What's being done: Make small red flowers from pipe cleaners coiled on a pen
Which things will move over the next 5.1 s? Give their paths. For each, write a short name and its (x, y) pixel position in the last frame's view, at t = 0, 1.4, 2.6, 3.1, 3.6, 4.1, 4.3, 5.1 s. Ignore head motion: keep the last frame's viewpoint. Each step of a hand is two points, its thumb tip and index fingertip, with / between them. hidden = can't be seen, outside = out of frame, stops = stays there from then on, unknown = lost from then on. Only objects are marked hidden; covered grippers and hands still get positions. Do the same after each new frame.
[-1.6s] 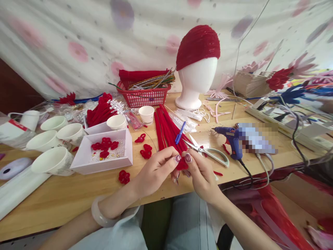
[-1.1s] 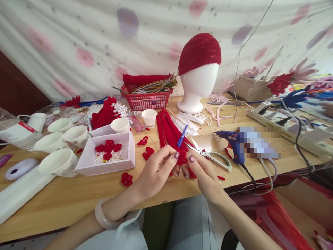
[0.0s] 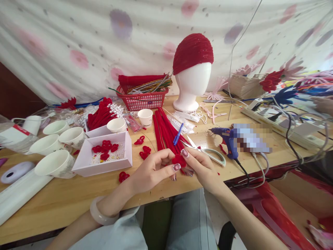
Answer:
red pipe cleaner flower: (179, 160) (180, 162) (178, 166) (178, 165) (176, 156) (175, 158) (174, 167) (174, 157)
left hand: (185, 165)/(177, 169) (183, 158)/(176, 169) (177, 158)/(177, 171) (178, 156)/(177, 168) (172, 150)/(173, 161) (178, 152)/(172, 159) (170, 145)/(165, 159) (172, 151)/(173, 153)
right hand: (183, 150)/(190, 168) (184, 151)/(182, 170) (180, 157)/(182, 175) (180, 155)/(183, 172) (180, 155)/(180, 165) (180, 157)/(181, 167) (178, 165)/(182, 176) (178, 156)/(179, 166)

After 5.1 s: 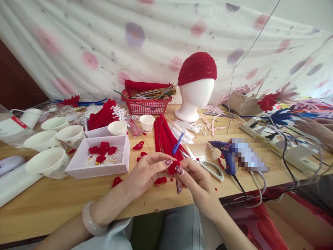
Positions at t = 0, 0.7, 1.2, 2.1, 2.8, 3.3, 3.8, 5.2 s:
left hand: (173, 161)/(173, 163) (176, 161)/(170, 165) (177, 162)/(171, 164) (172, 162)/(172, 168) (173, 163)/(174, 167) (173, 161)/(173, 161) (173, 171)/(178, 166) (177, 166)/(173, 176)
right hand: (179, 167)/(178, 178) (178, 164)/(180, 181) (174, 167)/(176, 181) (177, 168)/(175, 181) (181, 160)/(178, 179) (178, 162)/(181, 181) (180, 160)/(188, 178) (178, 161)/(184, 183)

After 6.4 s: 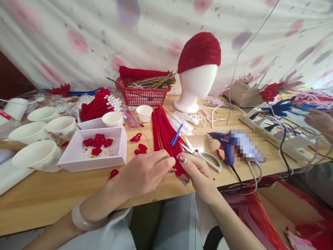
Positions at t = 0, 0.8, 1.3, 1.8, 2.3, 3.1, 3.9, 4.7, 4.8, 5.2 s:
red pipe cleaner flower: (178, 167) (180, 168) (178, 168) (177, 169) (176, 166) (178, 166) (179, 158) (176, 161) stops
left hand: (166, 165)/(173, 167) (169, 168)/(176, 174) (170, 162)/(170, 173) (169, 165)/(173, 174) (177, 156)/(179, 171) (178, 157)/(176, 173) (184, 161)/(182, 168) (176, 154)/(176, 170) (175, 154)/(176, 170) (176, 156)/(175, 158)
right hand: (178, 156)/(186, 177) (181, 158)/(186, 180) (181, 153)/(187, 177) (177, 154)/(183, 177) (180, 156)/(185, 178) (182, 157)/(181, 179) (189, 148)/(185, 169) (180, 153)/(182, 174) (181, 153)/(182, 173) (179, 154)/(184, 175)

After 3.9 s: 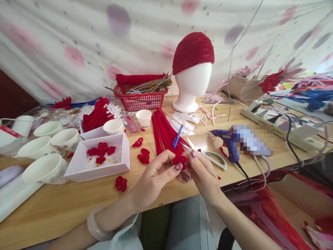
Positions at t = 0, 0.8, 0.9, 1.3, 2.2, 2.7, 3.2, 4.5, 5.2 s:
red pipe cleaner flower: (180, 161) (177, 164) (177, 164) (177, 166) (173, 162) (175, 168) (175, 161) (184, 171) (177, 157)
left hand: (185, 163)/(184, 170) (177, 157)/(178, 173) (176, 157)/(178, 173) (177, 159)/(176, 160) (173, 153)/(169, 161) (179, 159)/(172, 166) (170, 153)/(176, 157) (182, 164)/(186, 177) (165, 152)/(174, 161)
right hand: (189, 150)/(188, 171) (180, 156)/(185, 176) (182, 156)/(185, 176) (180, 157)/(187, 177) (173, 165)/(179, 178) (174, 174)/(178, 183) (180, 158)/(183, 173) (184, 159)/(191, 178) (184, 159)/(185, 169)

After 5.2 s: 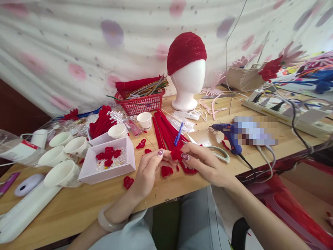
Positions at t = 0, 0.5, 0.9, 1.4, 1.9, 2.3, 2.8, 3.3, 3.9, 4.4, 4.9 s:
red pipe cleaner flower: (176, 153) (173, 152) (175, 151) (175, 154) (176, 156) (178, 160) (178, 167) (180, 162) (178, 161) (179, 159) (177, 154)
left hand: (164, 150)/(174, 157) (174, 158)/(172, 148) (175, 157)/(173, 148) (173, 153)/(171, 151) (176, 159)/(178, 153) (175, 156)/(177, 157) (176, 160)/(176, 161) (181, 165)/(177, 157) (178, 162)/(176, 160) (178, 162)/(175, 160) (165, 147)/(172, 150)
right hand: (183, 155)/(185, 164) (177, 163)/(178, 160) (179, 155)/(179, 158) (179, 159)/(181, 161) (178, 153)/(187, 165) (178, 154)/(189, 165) (177, 159)/(188, 171) (182, 148)/(187, 164) (181, 154)/(183, 159) (184, 152)/(186, 165) (181, 155)/(189, 168)

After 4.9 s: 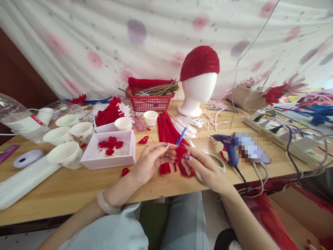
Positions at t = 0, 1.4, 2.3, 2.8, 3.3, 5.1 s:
red pipe cleaner flower: (181, 153) (163, 140) (175, 169) (179, 168) (177, 165) (117, 138)
white-handled scissors: (210, 159) (214, 153) (196, 186) (198, 186) (192, 184) hidden
blue pen: (181, 136) (176, 124) (149, 137) stops
left hand: (172, 145)/(177, 149) (163, 146)/(162, 145) (164, 161)/(171, 167) (170, 160)/(177, 170) (175, 165)/(173, 166) (113, 144)/(106, 144)
right hand: (185, 154)/(189, 169) (216, 156)/(220, 151) (198, 238)/(180, 173) (188, 199)/(185, 175) (183, 194)/(181, 168) unknown

